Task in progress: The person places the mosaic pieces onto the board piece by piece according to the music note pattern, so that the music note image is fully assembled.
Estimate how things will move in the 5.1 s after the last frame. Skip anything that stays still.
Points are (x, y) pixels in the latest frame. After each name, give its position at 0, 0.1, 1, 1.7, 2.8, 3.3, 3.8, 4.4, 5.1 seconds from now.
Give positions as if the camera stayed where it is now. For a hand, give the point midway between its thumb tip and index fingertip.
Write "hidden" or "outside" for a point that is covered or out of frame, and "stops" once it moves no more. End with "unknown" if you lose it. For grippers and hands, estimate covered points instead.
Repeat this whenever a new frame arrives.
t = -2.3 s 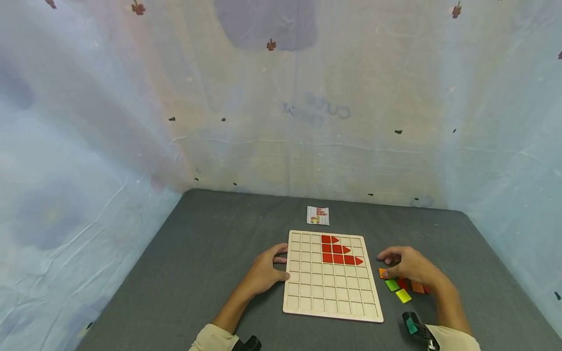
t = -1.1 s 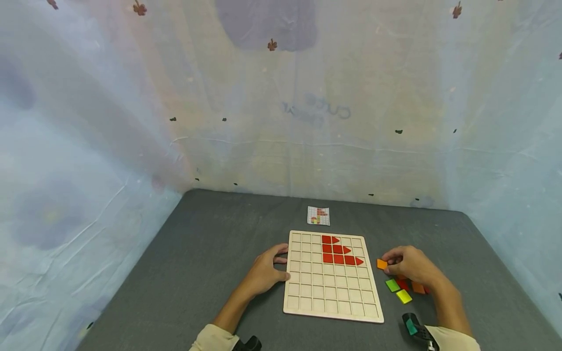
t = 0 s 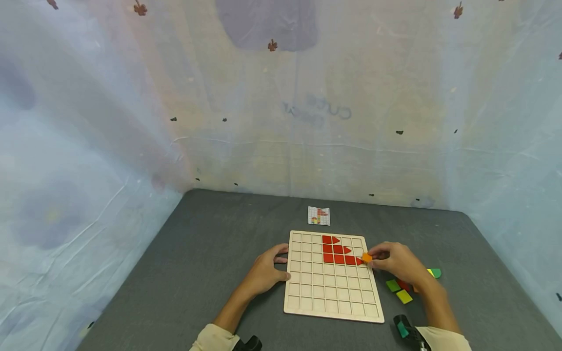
orange square tile: (367, 257) (364, 257) (341, 263) (331, 267) stops
right hand: (365, 262) (362, 262) (339, 267) (329, 270) (327, 269) (343, 257) (368, 263) (380, 281) (387, 288)

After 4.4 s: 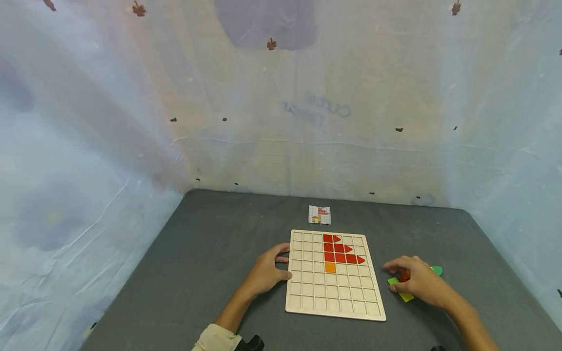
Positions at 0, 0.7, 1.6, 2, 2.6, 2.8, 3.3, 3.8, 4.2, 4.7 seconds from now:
light green square tile: (394, 283) (395, 283) (378, 277) (359, 278) (337, 278) (335, 278) stops
right hand: (382, 279) (389, 286) (373, 281) (355, 281) (333, 279) (331, 280) (329, 279) (329, 279) (344, 271) (371, 260)

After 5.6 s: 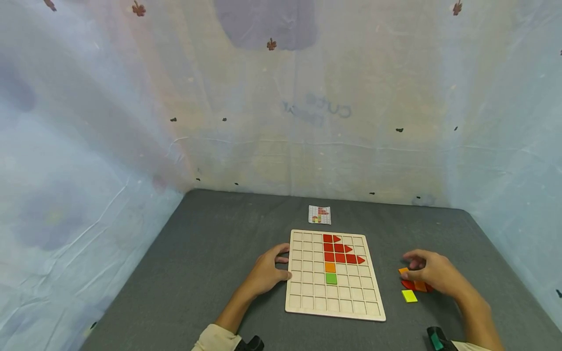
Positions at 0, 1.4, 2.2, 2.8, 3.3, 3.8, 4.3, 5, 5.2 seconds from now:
orange square tile: (405, 273) (384, 264) (348, 270) (335, 284) (332, 290) stops
right hand: (399, 268) (380, 268) (344, 273) (331, 287) (328, 294) (328, 294) (330, 293) (346, 289) (355, 288)

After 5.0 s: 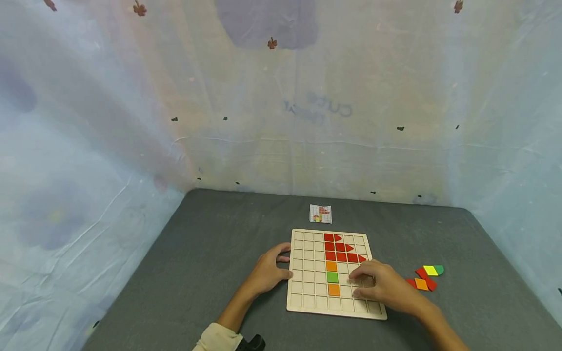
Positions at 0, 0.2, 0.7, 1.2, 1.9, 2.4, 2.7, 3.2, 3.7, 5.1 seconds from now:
red quarter-circle tile: (412, 283) (412, 283) (412, 283) (412, 283) (408, 280) (406, 280) (405, 281) (390, 278) (368, 281) (336, 300)
right hand: (347, 288) (356, 287) (382, 284) (402, 284) (406, 280) (401, 281) (399, 283) (384, 282) (361, 283) (328, 304)

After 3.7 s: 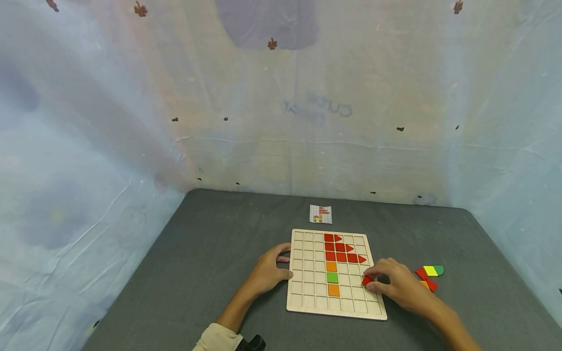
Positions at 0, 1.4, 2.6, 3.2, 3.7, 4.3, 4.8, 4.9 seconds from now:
red quarter-circle tile: (368, 281) (336, 300) stops
right hand: (361, 283) (328, 304) (333, 299) (361, 289) (386, 284) (405, 293) (411, 299) (410, 299)

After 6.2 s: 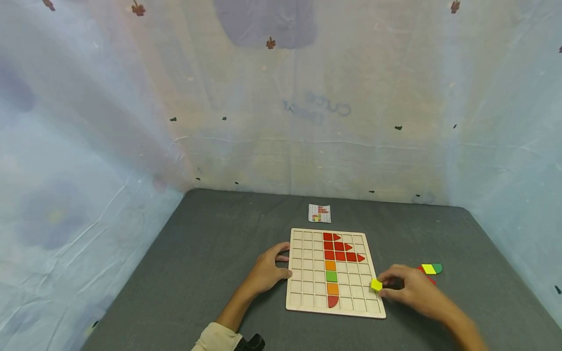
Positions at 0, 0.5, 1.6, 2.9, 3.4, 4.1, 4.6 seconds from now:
yellow square tile: (376, 285) (354, 288) (326, 298) (321, 301) stops
right hand: (374, 291) (352, 293) (323, 302) (328, 295) (361, 271) (406, 259) (423, 264)

